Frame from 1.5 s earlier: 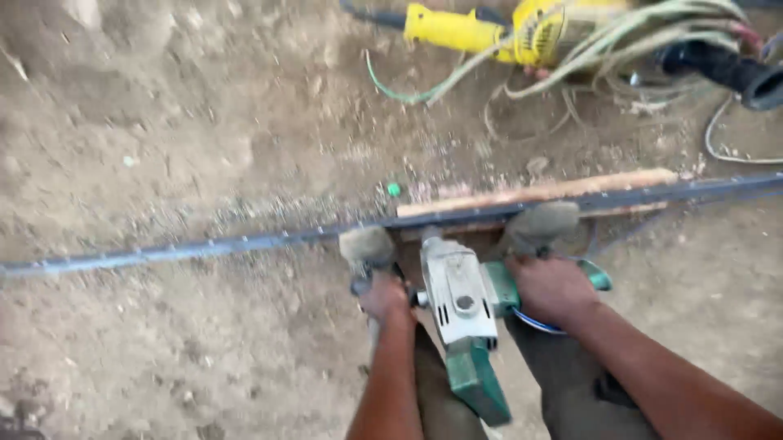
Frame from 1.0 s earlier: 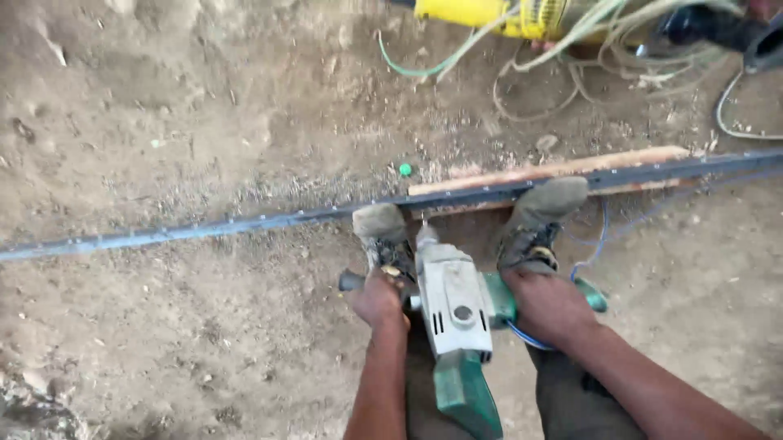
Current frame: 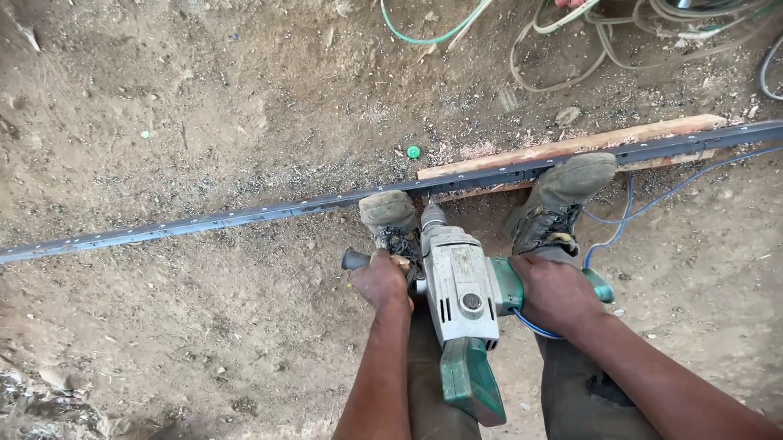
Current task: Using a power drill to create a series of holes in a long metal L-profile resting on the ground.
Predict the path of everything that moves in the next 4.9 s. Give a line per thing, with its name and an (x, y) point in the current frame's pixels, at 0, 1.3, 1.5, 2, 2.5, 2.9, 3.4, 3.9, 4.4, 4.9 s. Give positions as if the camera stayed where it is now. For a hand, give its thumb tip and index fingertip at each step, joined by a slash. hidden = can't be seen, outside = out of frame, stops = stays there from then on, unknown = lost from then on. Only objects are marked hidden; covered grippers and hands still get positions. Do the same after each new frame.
grey and green power drill: (462, 293) (466, 287) (471, 284) (469, 286) (466, 278) (448, 277) (480, 288) (505, 362) (645, 415) outside
left hand: (383, 253)/(392, 256) (399, 280)/(395, 282) (397, 272)/(398, 274) (389, 271)/(393, 276) (397, 260)/(404, 267) (396, 251)/(407, 259) (392, 250)/(407, 256) (398, 305)/(396, 311) (507, 383)/(499, 389) (461, 406)/(458, 427)
right hand: (528, 294)/(519, 274) (538, 268)/(531, 256) (537, 265)/(530, 253) (532, 262)/(530, 251) (535, 267)/(531, 252) (529, 258)/(526, 250) (541, 283)/(530, 260) (582, 373)/(573, 353) (687, 391)/(645, 338) (673, 422)/(632, 373)

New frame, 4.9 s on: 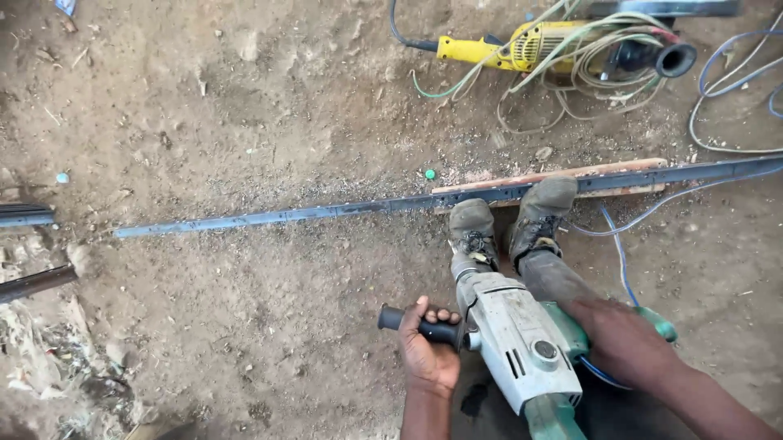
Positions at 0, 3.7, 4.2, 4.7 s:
grey and green power drill: (521, 347) hidden hidden (564, 285)

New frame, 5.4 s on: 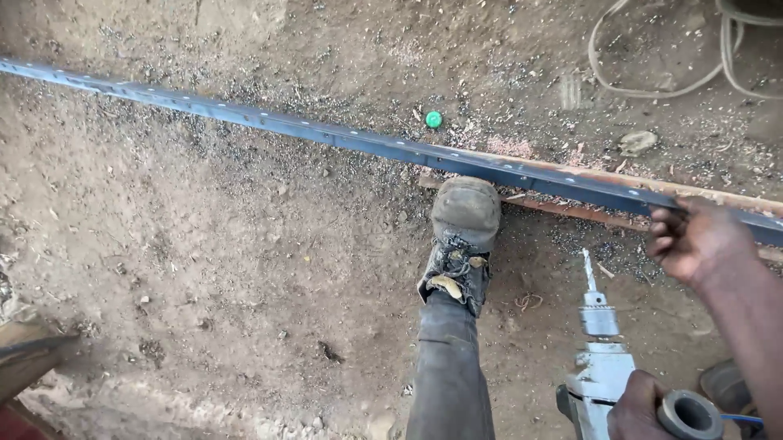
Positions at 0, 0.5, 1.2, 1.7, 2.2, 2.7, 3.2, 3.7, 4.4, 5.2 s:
grey and green power drill: (606, 397) (602, 401) (598, 405) (592, 403) (584, 400) outside outside outside outside outside
long blue-grey metal L-profile: (538, 180) (528, 184) (534, 185) (531, 185) (504, 186) stops
right hand: (684, 216)/(670, 203) (524, 167)/(506, 173) (597, 182)/(583, 180) (611, 187)/(601, 186) (654, 223)/(635, 239) outside outside outside outside outside

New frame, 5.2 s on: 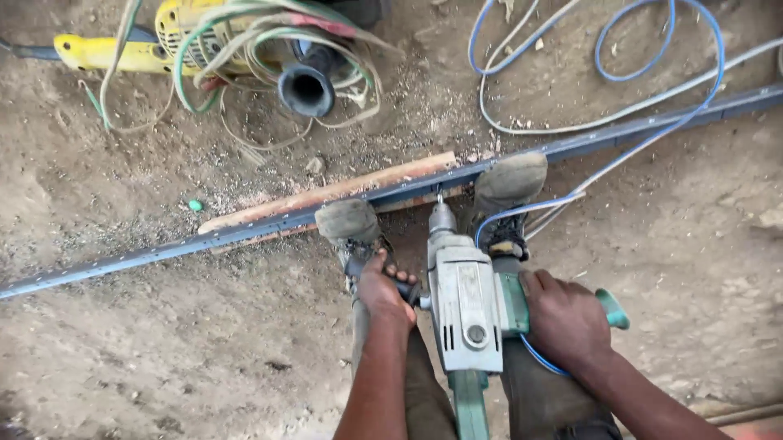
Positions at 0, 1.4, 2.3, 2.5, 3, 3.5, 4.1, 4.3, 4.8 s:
grey and green power drill: (466, 312) (475, 290) (497, 286) (493, 327) (462, 305) (466, 299) (460, 301) (458, 300) (453, 299)
left hand: (386, 253)/(385, 262) (392, 257)/(395, 266) (408, 256)/(406, 265) (400, 278)/(397, 292) (375, 259)/(373, 269) (374, 253)/(373, 261) (370, 266)/(374, 262) stops
right hand: (535, 306)/(530, 289) (551, 266)/(548, 257) (572, 276)/(552, 254) (569, 321)/(548, 289) (529, 296)/(510, 272) (524, 293)/(515, 271) (530, 283)/(519, 265) stops

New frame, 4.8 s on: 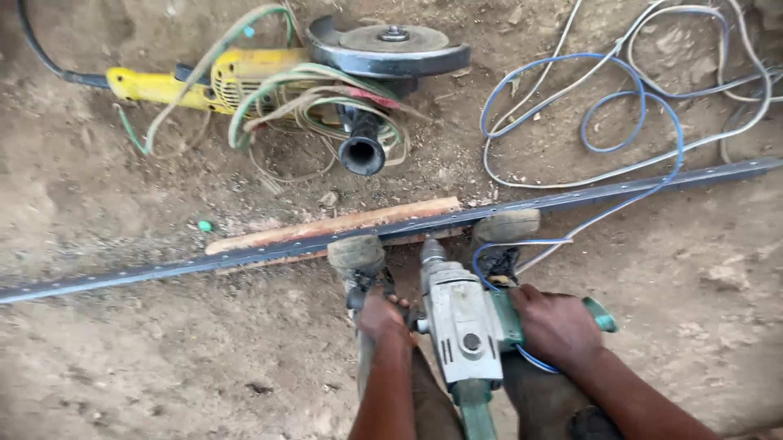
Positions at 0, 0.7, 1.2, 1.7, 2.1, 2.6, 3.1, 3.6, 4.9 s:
grey and green power drill: (461, 328) (460, 323) (475, 318) (451, 296) (469, 301) (468, 339) (479, 352) (382, 345) (391, 339)
left hand: (382, 295)/(389, 287) (377, 292)/(389, 286) (396, 322)/(386, 298) (380, 281)/(392, 284) (379, 279)/(394, 277) (384, 289)/(390, 299) (399, 322)/(408, 330) (305, 307)/(297, 309) (314, 295)/(311, 299)
right hand: (527, 317)/(522, 302) (531, 312)/(522, 297) (530, 309)/(521, 292) (521, 277)/(521, 280) (532, 292)/(528, 281) (542, 352)/(523, 313) (550, 364)/(529, 330) (451, 359)/(438, 319) (456, 344)/(441, 316)

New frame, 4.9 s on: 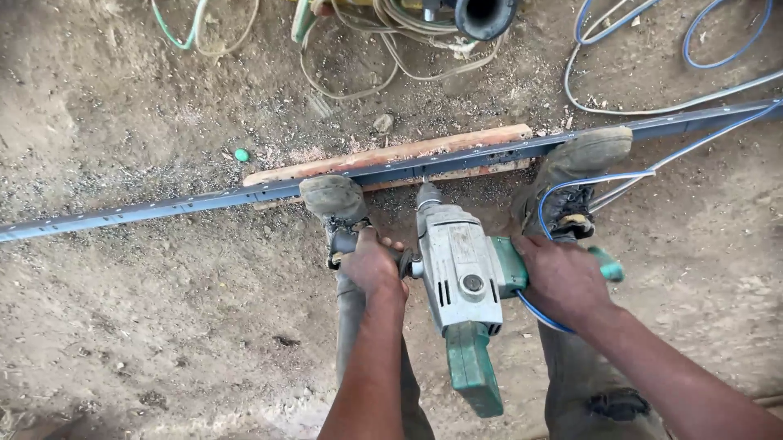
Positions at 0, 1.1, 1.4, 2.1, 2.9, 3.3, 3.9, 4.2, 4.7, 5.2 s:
grey and green power drill: (461, 275) (458, 279) (460, 272) (462, 266) (456, 267) (469, 271) (440, 255) (439, 274) stops
left hand: (373, 230)/(367, 235) (362, 259)/(362, 258) (360, 239)/(366, 233) (362, 245)/(376, 242) (374, 251)/(365, 258) (389, 246)/(388, 252) (381, 233)/(384, 235) (351, 232)/(356, 239) stops
right hand: (538, 279)/(519, 251) (532, 265)/(516, 243) (529, 262)/(521, 245) (526, 248)/(522, 235) (526, 256)/(512, 236) (537, 251)/(531, 244) (534, 260)/(517, 242) (520, 281)/(501, 260) (515, 284)/(500, 267) (505, 274)/(503, 261)

